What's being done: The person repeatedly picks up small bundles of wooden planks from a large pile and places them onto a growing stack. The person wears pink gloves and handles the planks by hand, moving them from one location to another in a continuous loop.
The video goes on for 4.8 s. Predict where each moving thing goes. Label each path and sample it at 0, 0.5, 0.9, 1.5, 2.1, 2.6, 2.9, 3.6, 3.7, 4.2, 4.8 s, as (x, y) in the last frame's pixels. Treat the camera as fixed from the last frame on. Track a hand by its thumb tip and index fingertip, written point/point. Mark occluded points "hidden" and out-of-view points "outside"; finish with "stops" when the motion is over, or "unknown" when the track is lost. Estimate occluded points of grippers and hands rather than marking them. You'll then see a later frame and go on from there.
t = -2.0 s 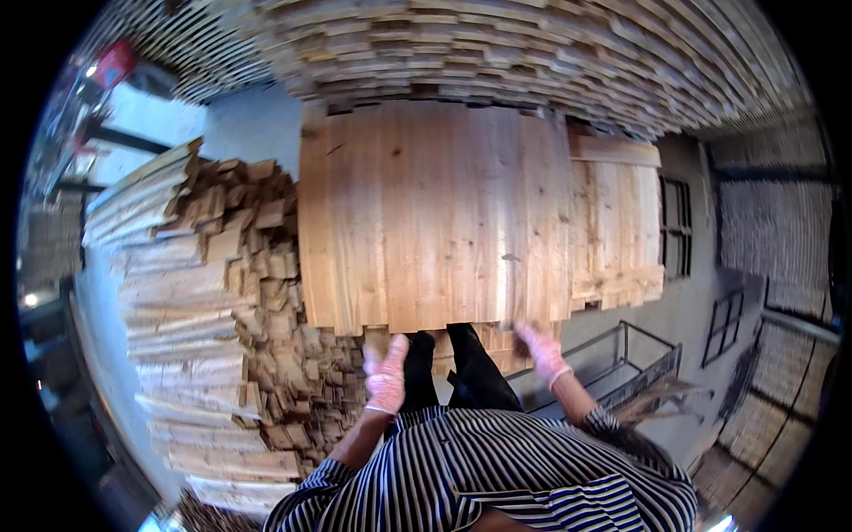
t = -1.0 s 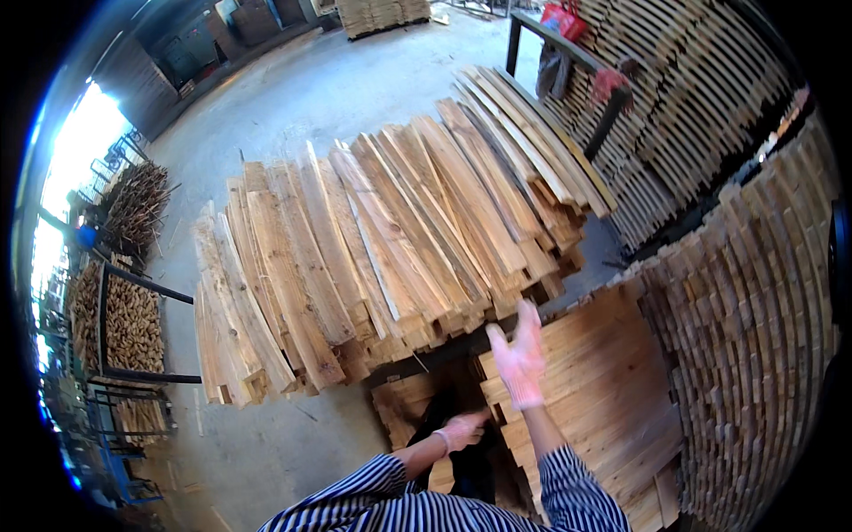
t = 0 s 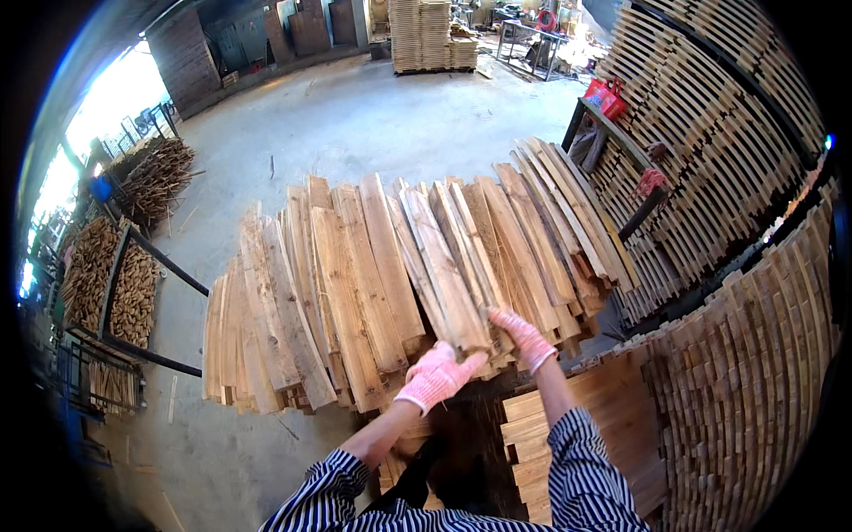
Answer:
bundle of wooden planks: (446, 273) (450, 293) (477, 378) (445, 378) (633, 317) (629, 385) (574, 434) (538, 438) (536, 436) (535, 420) (540, 457)
left hand: (481, 356)/(442, 355) (449, 348)/(456, 348) (475, 369)/(443, 356) (437, 402)/(449, 381) (603, 431)/(629, 377) (623, 451)/(649, 416) (612, 458)/(609, 451) (601, 470)/(590, 471) (600, 466)/(589, 465) (603, 448)/(587, 455) (611, 481)/(593, 489)
right hand: (490, 314)/(484, 310) (484, 370)/(505, 340) (497, 405)/(483, 405) (491, 410)/(477, 394) (630, 451)/(676, 405) (614, 467)/(646, 445) (597, 493)/(602, 497) outside outside (575, 514)/(596, 515) outside

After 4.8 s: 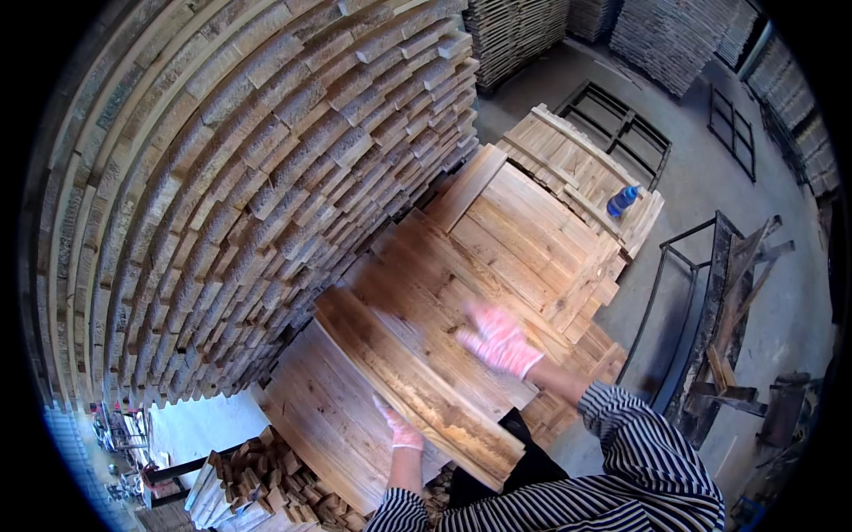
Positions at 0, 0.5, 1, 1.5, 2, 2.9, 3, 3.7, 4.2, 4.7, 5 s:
bundle of wooden planks: (415, 388) (444, 359) (434, 358) (443, 348) hidden hidden hidden hidden hidden hidden hidden
flat wooden plank: hidden hidden hidden hidden (488, 304) (492, 292) (491, 290) (300, 374) (298, 380) (301, 371) (303, 366)
left hand: (373, 391)/(402, 372) (420, 345)/(438, 331) (409, 349)/(429, 335) (405, 344)/(430, 330) (454, 281)/(473, 277) (476, 281)/(486, 279) (491, 286)/(487, 280) (335, 389)/(357, 361) (369, 528)/(371, 512) outside outside
right hand: (463, 340)/(469, 308) (509, 304)/(511, 270) (472, 338)/(473, 300) (510, 268)/(513, 253) (529, 249)/(529, 217) (542, 219)/(541, 198) (538, 216)/(536, 197) (356, 361)/(327, 348) (325, 379)/(298, 361) (229, 455)/(199, 452) (208, 465)/(204, 460)

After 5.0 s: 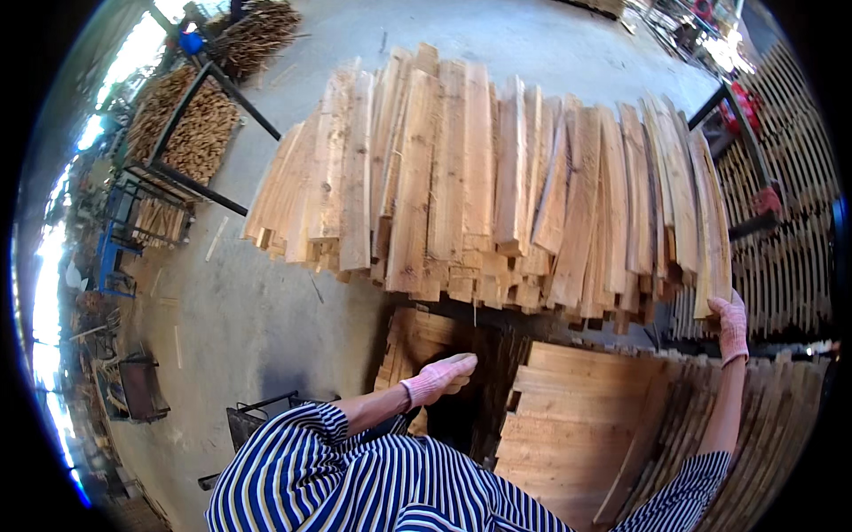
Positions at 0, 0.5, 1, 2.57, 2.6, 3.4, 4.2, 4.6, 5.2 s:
flat wooden plank: (639, 439) (639, 439) (639, 439) (639, 439) (639, 439) (639, 439) (628, 459) (640, 436) (644, 437)
small bundle of wooden planks: (712, 226) (623, 420) outside (522, 435) (525, 428) (571, 385) (519, 447) stops
left hand: (474, 361)/(476, 366) (652, 386)/(654, 399) outside/(616, 521) (503, 437)/(525, 407) (499, 429)/(518, 397) (575, 417)/(584, 397) (622, 433)/(644, 434) (622, 434)/(645, 431) (475, 384)/(467, 357)
right hand: (714, 303)/(716, 288) (532, 516)/(539, 489) (578, 517)/(610, 522) (537, 418)/(564, 409) (540, 397)/(565, 387) (563, 466)/(582, 462) outside outside (574, 506)/(604, 497)

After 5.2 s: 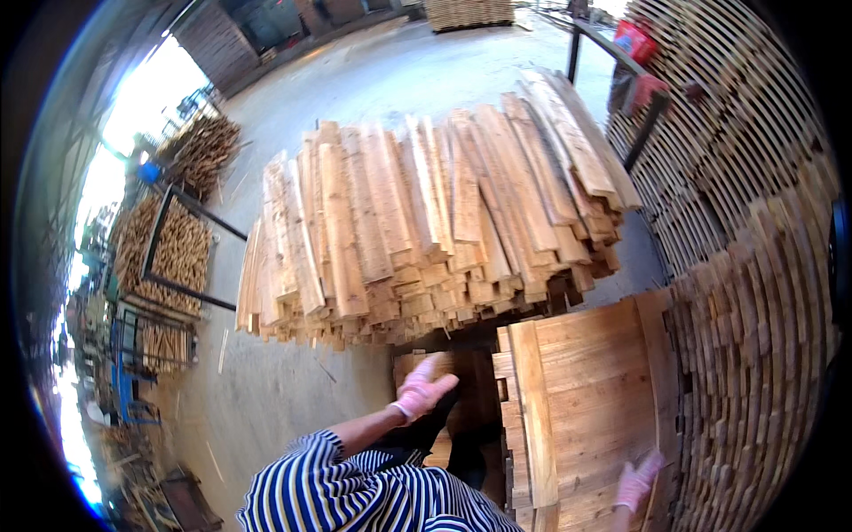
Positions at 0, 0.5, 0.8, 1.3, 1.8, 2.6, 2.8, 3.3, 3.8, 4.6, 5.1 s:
large bundle of wooden planks: (359, 219) (365, 216) (358, 206) (356, 202) (368, 198) (387, 254) (398, 300) (482, 232) (651, 344) (598, 465) (596, 433)
left hand: (454, 379)/(443, 360) (370, 305)/(380, 313) (383, 296)/(362, 286) (333, 231)/(318, 221) (375, 221)/(344, 216) (369, 314)/(375, 307) (369, 331)/(387, 329) (438, 315)/(451, 295) (616, 330)/(627, 340) (598, 434)/(592, 421) (583, 377)/(600, 329)
right hand: (627, 473)/(655, 451) (385, 283)/(411, 257) (379, 272)/(401, 248) (386, 251)/(414, 218) (386, 230)/(425, 218) (417, 313)/(449, 304) (425, 324)/(425, 326) (471, 352)/(511, 283) (603, 409)/(665, 380) (617, 499)/(620, 509) (581, 434)/(611, 446)

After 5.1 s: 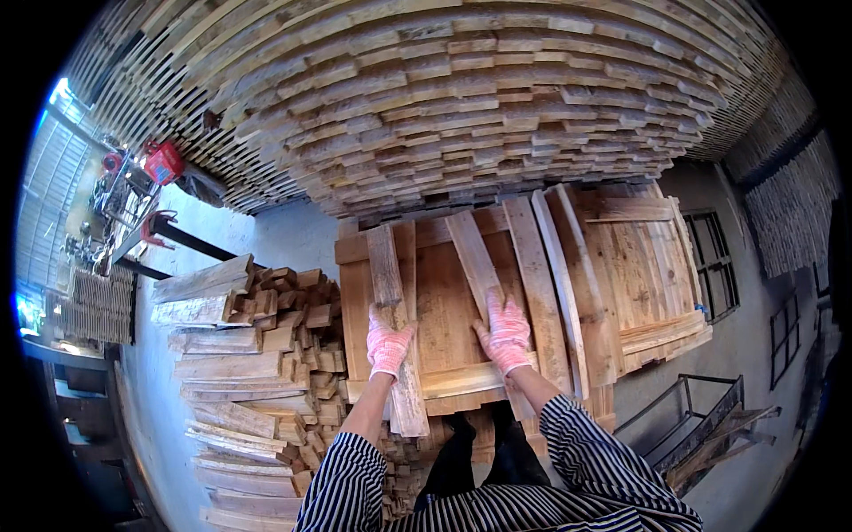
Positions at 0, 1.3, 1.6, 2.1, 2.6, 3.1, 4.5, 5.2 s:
large bundle of wooden planks: (479, 306) (397, 309) (389, 314) (391, 316) (391, 315) (404, 311) (406, 313) (412, 306)
left hand: (413, 326)/(367, 306) (359, 315)/(350, 322) (357, 314)/(354, 320) (357, 312)/(356, 316) (358, 313)/(353, 316) (358, 312)/(358, 317) (370, 313)/(365, 312) (366, 368)/(353, 356)
right hand: (477, 326)/(496, 288) (546, 271)/(579, 250) (558, 288)/(588, 261) (536, 289)/(551, 263) (443, 305)/(457, 274) (501, 285)/(521, 256) (499, 299)/(519, 274) (226, 313)/(204, 283)

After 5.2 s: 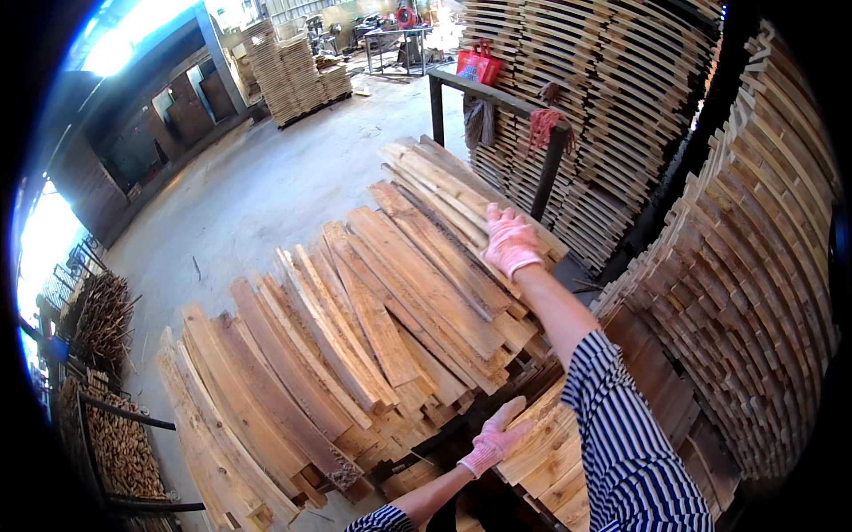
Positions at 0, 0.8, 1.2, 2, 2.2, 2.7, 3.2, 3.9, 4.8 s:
bundle of pale wooden planks: (459, 206) (593, 332) (705, 387) (628, 469) (654, 484) (649, 477) (666, 488) hidden hidden
bundle of narrow wooden planks: (500, 206) (500, 206) (500, 206) (500, 206) (500, 206) (500, 206) (500, 206) (500, 206) (479, 292)
left hand: (532, 422)/(523, 399) (581, 333)/(581, 323) (677, 451)/(686, 404) (650, 436)/(640, 441) (667, 447)/(656, 452) (673, 444)/(662, 450) (625, 511)/(660, 466) (518, 261)/(475, 254) (482, 355)/(479, 353)
right hand: (484, 249)/(497, 206) (586, 471)/(628, 401) (646, 446)/(684, 395) (637, 474)/(664, 465) (647, 488)/(663, 475) (648, 491)/(664, 482) (660, 501)/(677, 494) (563, 284)/(585, 252) (507, 379)/(519, 349)

